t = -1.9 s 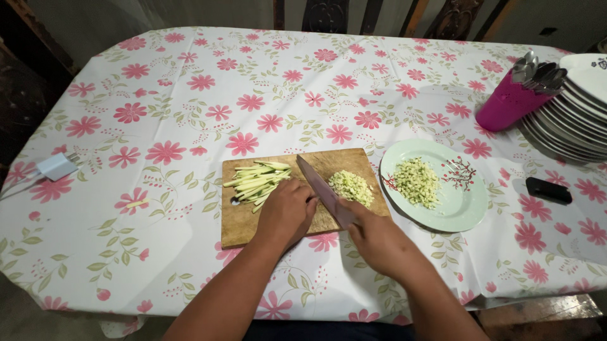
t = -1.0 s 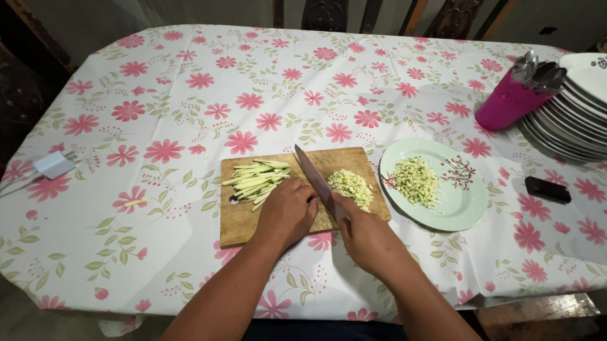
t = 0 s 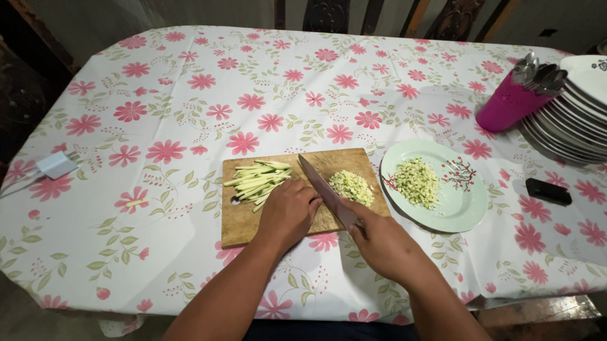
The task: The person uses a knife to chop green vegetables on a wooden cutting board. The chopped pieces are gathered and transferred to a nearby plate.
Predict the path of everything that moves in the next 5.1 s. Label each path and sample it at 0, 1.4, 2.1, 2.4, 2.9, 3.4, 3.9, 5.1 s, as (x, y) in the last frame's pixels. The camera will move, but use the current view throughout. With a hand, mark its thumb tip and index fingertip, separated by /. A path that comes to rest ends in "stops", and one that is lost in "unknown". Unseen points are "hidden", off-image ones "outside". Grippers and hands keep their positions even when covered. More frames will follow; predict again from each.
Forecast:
right hand: (352, 229)/(344, 197) (350, 226)/(344, 194) (341, 222)/(336, 194) (353, 228)/(346, 196) (348, 228)/(342, 197) (337, 223)/(332, 191) (357, 229)/(349, 196) (354, 230)/(347, 197)

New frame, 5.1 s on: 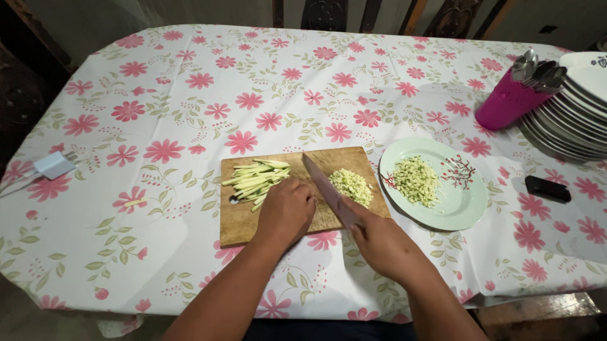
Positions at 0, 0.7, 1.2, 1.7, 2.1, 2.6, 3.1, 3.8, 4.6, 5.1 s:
large kitchen knife: (329, 191) (332, 188) (314, 199) (333, 187) (328, 190) (324, 188) (326, 187) (322, 188) (328, 189) (320, 186)
left hand: (314, 199)/(310, 197) (292, 187)/(293, 179) (289, 187)/(283, 181) (312, 205)/(313, 199) (311, 210)/(316, 203) (311, 209)/(320, 203) (313, 204)/(310, 202) stops
right hand: (353, 229)/(346, 196) (352, 226)/(349, 195) (332, 234)/(331, 201) (352, 224)/(352, 196) (346, 224)/(346, 200) (344, 225)/(342, 203) (347, 220)/(346, 198) (342, 223)/(339, 198) (350, 224)/(347, 199) (342, 222)/(338, 198)

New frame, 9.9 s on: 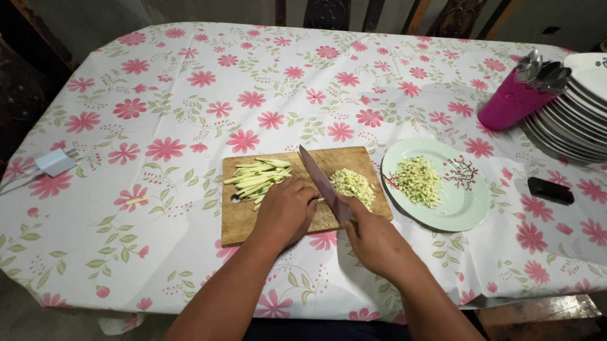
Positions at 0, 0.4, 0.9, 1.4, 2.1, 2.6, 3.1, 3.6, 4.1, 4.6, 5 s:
right hand: (348, 224)/(343, 199) (356, 225)/(351, 199) (349, 225)/(343, 197) (358, 229)/(352, 200) (351, 226)/(344, 199) (359, 231)/(352, 203) (350, 225)/(345, 197) (347, 223)/(342, 196) (349, 223)/(345, 194) (343, 220)/(339, 193) (352, 226)/(345, 198)

